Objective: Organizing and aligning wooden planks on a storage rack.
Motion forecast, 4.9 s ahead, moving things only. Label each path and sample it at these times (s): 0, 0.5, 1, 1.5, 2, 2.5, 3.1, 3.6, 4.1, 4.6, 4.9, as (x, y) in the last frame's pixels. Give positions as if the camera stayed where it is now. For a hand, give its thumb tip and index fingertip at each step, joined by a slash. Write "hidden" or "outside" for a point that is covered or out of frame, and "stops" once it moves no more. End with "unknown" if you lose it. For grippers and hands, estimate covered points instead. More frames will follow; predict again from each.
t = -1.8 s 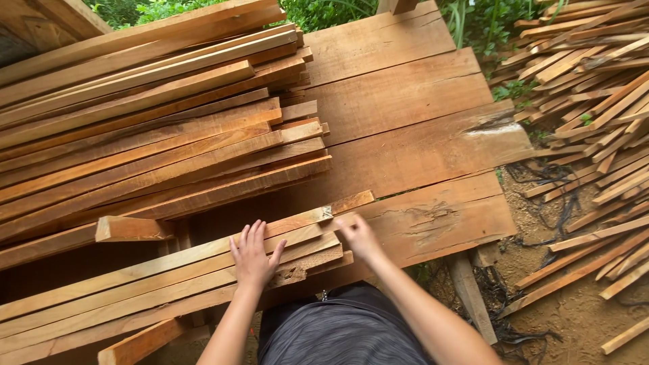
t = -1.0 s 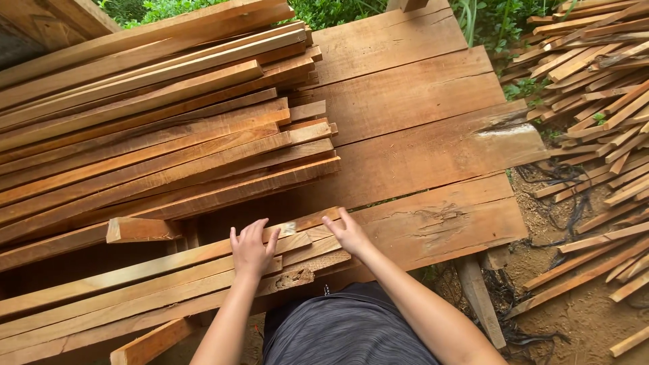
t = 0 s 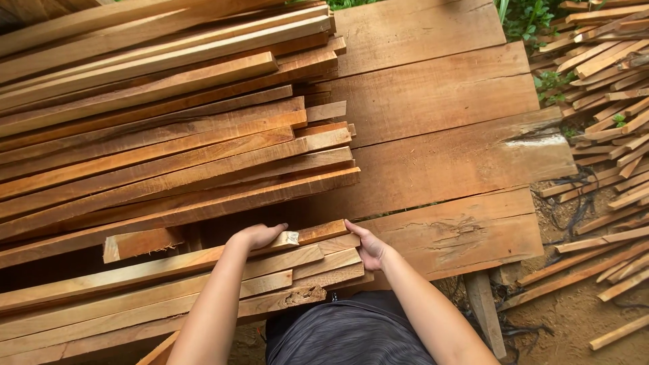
pale plank with white marked tip: (172, 266) (172, 265) (157, 263) stops
left hand: (285, 228)/(268, 237) (278, 222)/(275, 239) (298, 247)/(283, 230) (310, 303)/(314, 258) (310, 301)/(318, 257) (310, 300)/(317, 257) (314, 299)/(317, 258) stops
right hand: (347, 220)/(334, 234) (346, 219)/(342, 226) (364, 232)/(357, 239) (361, 240)/(353, 263) (346, 271)/(348, 267) (345, 278)/(349, 272) (352, 265)/(354, 266) (354, 248)/(348, 255) (356, 250)/(353, 262) (350, 262)/(353, 258) (345, 269)/(352, 263)

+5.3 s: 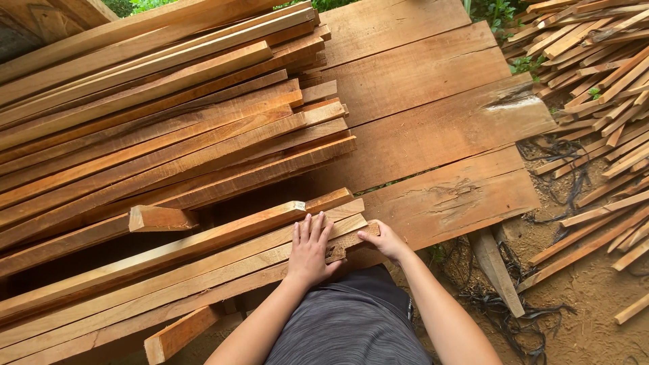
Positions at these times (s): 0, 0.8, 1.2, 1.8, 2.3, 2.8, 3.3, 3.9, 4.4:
left hand: (339, 264)/(331, 223) (333, 266)/(325, 221) (336, 264)/(327, 219) (345, 261)/(327, 219) (291, 210)/(275, 194) (293, 211)/(283, 193) (313, 269)/(312, 246) (348, 257)/(346, 241) (342, 236)/(341, 229)
right hand: (356, 235)/(361, 227) (358, 212)/(362, 219) (360, 206)/(359, 210) (358, 202)/(358, 200) (348, 180)/(349, 187) (351, 183)/(350, 184) (365, 196)/(364, 190) (379, 195)/(361, 202) (368, 206)/(361, 205)

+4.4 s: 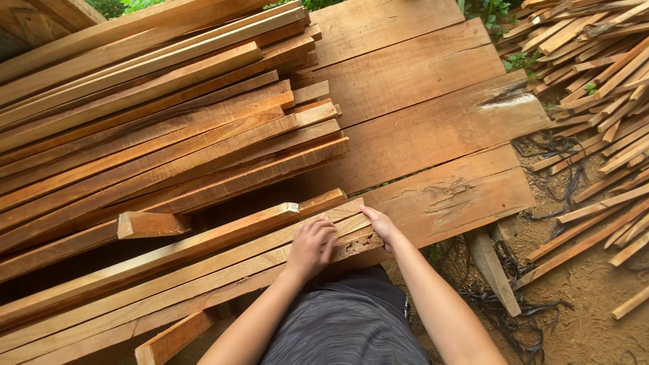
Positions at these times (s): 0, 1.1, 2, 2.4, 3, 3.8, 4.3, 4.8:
light tan wooden plank: (172, 276) (167, 276) (167, 276) (167, 276) (167, 277) (175, 278) (168, 279) (71, 317)
left hand: (337, 239)/(336, 232) (310, 251)/(305, 233) (301, 234)/(295, 222) (302, 234)/(295, 224) (305, 233)/(298, 223) (333, 222)/(330, 217) (290, 230)/(285, 219) (188, 266)/(183, 255)
right hand: (362, 208)/(355, 207) (361, 187)/(360, 184) (357, 196)/(364, 193) (358, 225)/(359, 213) (362, 183)/(358, 187) (350, 197)/(344, 203) (347, 198)/(349, 198) (215, 263)/(210, 254)

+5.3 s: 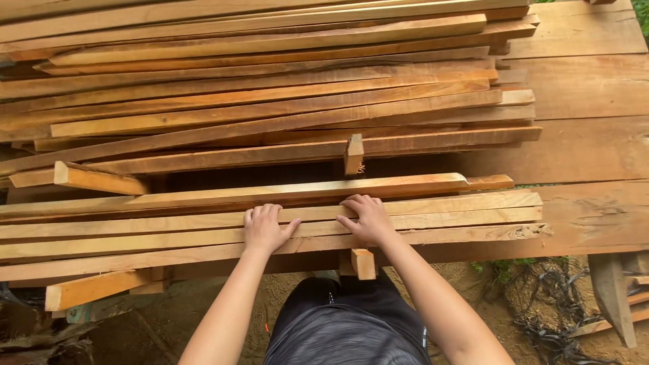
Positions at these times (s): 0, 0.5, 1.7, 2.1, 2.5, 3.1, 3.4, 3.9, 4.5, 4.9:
pale plank with white marked tip: (253, 194) (253, 194) (250, 211) (256, 218) (252, 213) (251, 212) (253, 208) (256, 208) stops
orange-brown wooden plank: (489, 182) (489, 182) (489, 182) (487, 185) (484, 180) (482, 177) (481, 170) (483, 173) (483, 173) hidden
left hand: (297, 221)/(279, 209) (295, 229)/(277, 207) (237, 204)/(228, 201) (234, 203)/(230, 196) (228, 196)/(224, 197) (232, 197)/(229, 202) (237, 195)/(233, 201) (243, 212)/(237, 196) stops
right hand: (340, 218)/(341, 206) (337, 217)/(340, 204) (246, 200)/(274, 195) (249, 201)/(266, 192) (251, 203)/(266, 190) (253, 202)/(276, 197) (258, 199)/(279, 195) (259, 204)/(271, 191) (255, 207)/(266, 193) (286, 205)/(295, 191)

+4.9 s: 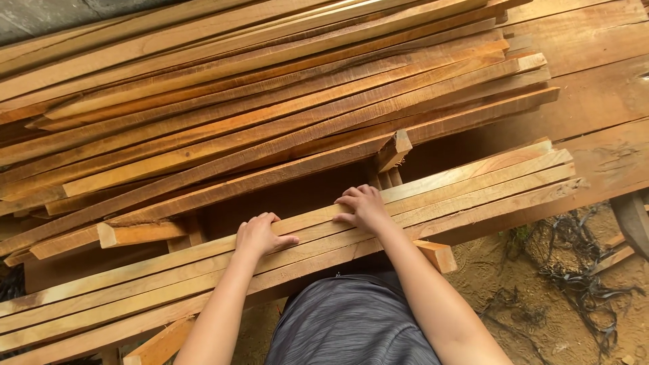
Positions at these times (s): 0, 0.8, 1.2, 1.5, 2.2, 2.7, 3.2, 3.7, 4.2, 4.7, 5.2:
pale plank with white marked tip: (289, 225) (291, 224) (291, 226) (285, 233) (287, 228) (287, 214) (288, 205) (303, 201) stops
light tan wooden plank: (299, 236) (299, 236) (299, 236) (299, 236) (299, 236) (293, 226) (295, 217) (316, 221) stops
yellowish wooden plank: (299, 252) (299, 252) (299, 252) (299, 252) (299, 252) (295, 239) (298, 231) (322, 234) stops
plank with rough knotted end: (299, 269) (299, 269) (299, 269) (299, 269) (299, 269) (297, 254) (300, 246) (325, 249) stops
left hand: (296, 239)/(279, 225) (310, 274)/(286, 215) (313, 278)/(287, 221) (297, 285)/(296, 235) (279, 290)/(293, 302) (234, 249)/(256, 245) (243, 230)/(257, 249) (386, 224)/(367, 194) (502, 199)/(483, 151) (509, 192)/(510, 147) (521, 189)/(506, 149)
right hand: (334, 219)/(338, 203) (318, 251)/(323, 207) (312, 244)/(329, 211) (310, 233)/(330, 215) (351, 257)/(352, 280) (368, 210)/(357, 215) (368, 191)/(362, 212) (415, 199)/(402, 168) (522, 165)/(527, 162) (542, 136)/(510, 146) (533, 131)/(499, 150)

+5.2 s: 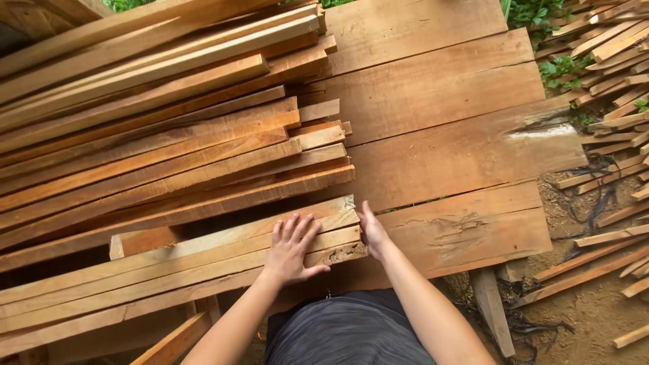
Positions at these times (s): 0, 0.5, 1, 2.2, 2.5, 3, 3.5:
pale plank with white marked tip: (188, 247) (199, 247) (201, 247) (204, 247) (200, 248) (182, 242) (182, 242)
left hand: (328, 272)/(320, 224) (336, 216)/(315, 210) (338, 210)/(319, 213) (342, 236)/(328, 204) (333, 231)/(324, 208) (211, 280)/(210, 259) (180, 319)/(153, 277)
right hand: (366, 200)/(346, 211) (349, 192)/(347, 191) (355, 203)/(350, 213) (356, 213)/(350, 204) (358, 215)/(355, 208) (215, 290)/(216, 264) (203, 311)/(213, 260)

